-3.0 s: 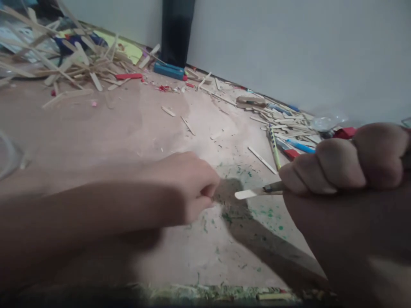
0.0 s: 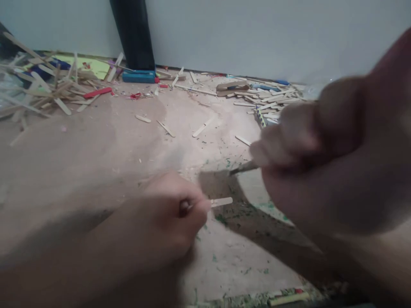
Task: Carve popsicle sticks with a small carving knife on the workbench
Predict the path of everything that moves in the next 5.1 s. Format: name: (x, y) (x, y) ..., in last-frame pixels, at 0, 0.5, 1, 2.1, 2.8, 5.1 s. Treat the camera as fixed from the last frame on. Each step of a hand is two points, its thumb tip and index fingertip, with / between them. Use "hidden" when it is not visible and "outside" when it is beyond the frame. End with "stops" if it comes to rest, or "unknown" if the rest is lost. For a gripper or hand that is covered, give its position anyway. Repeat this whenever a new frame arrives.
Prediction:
small carving knife with wooden handle: (247, 167) (286, 164) (289, 184) (284, 187) (273, 187) (267, 184)
notched popsicle stick: (213, 203) (195, 166) (198, 170) (199, 171) (199, 174) (202, 176)
left hand: (213, 200)/(181, 230) (192, 168)/(164, 192) (194, 179)/(167, 196) (192, 177)/(171, 197) (194, 185)/(167, 200) (198, 182)/(174, 203)
right hand: outside/(357, 149) (181, 88)/(312, 181) (255, 133)/(310, 177) unknown

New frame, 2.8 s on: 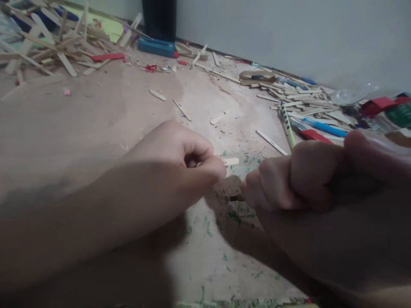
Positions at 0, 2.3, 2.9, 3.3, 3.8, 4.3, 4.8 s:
small carving knife with wooden handle: (337, 187) (306, 183) (349, 132) (303, 166) (309, 159) (305, 161) (263, 166)
notched popsicle stick: (222, 162) (220, 167) (227, 187) (228, 187) (231, 189) (227, 187) (206, 177)
left hand: (211, 173)/(183, 186) (216, 171)/(187, 190) (224, 172)/(190, 210) (232, 180)/(221, 212) (234, 174)/(218, 212) (233, 174)/(207, 209) unknown

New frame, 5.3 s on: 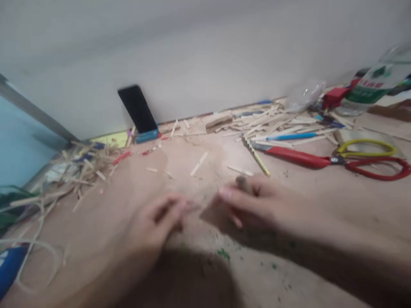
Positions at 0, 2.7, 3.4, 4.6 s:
small carving knife with wooden handle: (245, 185) (265, 125) (253, 156) (256, 182)
notched popsicle stick: (191, 208) (142, 179) stops
plain popsicle stick: hidden hidden (241, 147) (191, 197)
left hand: (188, 196)/(182, 208) (200, 222)/(208, 230) (196, 212)/(211, 214) (180, 196)/(187, 197)
right hand: (197, 194)/(235, 221) (252, 133)/(252, 124) (231, 178)/(233, 172) (241, 183)/(261, 199)

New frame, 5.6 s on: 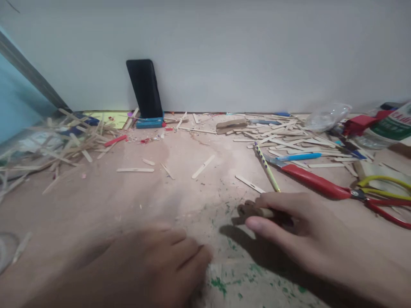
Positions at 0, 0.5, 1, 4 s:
small carving knife with wooden handle: (258, 212) (262, 230) (271, 276) hidden

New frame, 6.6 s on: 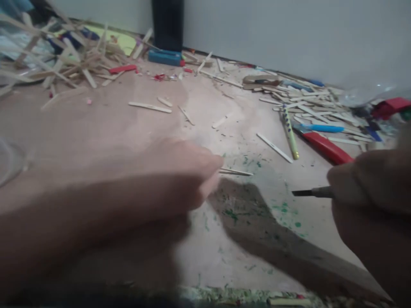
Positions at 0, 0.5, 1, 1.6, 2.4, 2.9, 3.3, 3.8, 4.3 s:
small carving knife with wooden handle: hidden hidden hidden (278, 167) (310, 170) (247, 145) (248, 134) stops
plain popsicle stick: (228, 171) (227, 174) (242, 188) (243, 193) (243, 193) (243, 193) (233, 196) (265, 182) (249, 168)
yellow-green pencil with purple spots: (290, 133) (290, 133) (290, 133) (290, 133) (290, 133) (290, 133) (290, 133) (291, 119) (365, 107)
left hand: (202, 174)/(198, 184) (210, 168)/(198, 191) (235, 181)/(212, 198) (226, 174)/(236, 193) (233, 174)/(237, 195) (241, 219)/(208, 215) (207, 196)/(212, 205) (247, 186)/(239, 195) (228, 166)/(233, 174)

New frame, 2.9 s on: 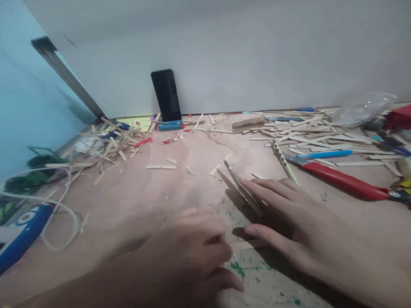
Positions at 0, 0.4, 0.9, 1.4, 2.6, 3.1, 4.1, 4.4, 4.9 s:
small carving knife with wooden handle: (244, 190) (260, 153) stops
plain popsicle stick: (244, 246) (243, 244) (271, 229) (256, 211) (242, 195) (240, 199) (240, 198) stops
yellow-green pencil with purple spots: (285, 164) (285, 164) (285, 157) (320, 165) (270, 181) (255, 180) (256, 181) (259, 180) (265, 177)
left hand: (248, 276)/(217, 269) (217, 245)/(224, 255) (250, 235)/(248, 244) (234, 210)/(241, 218) (228, 192)/(233, 207) (225, 195)/(229, 211) (221, 196)/(226, 212) (220, 191)/(225, 210) (219, 191)/(224, 209)

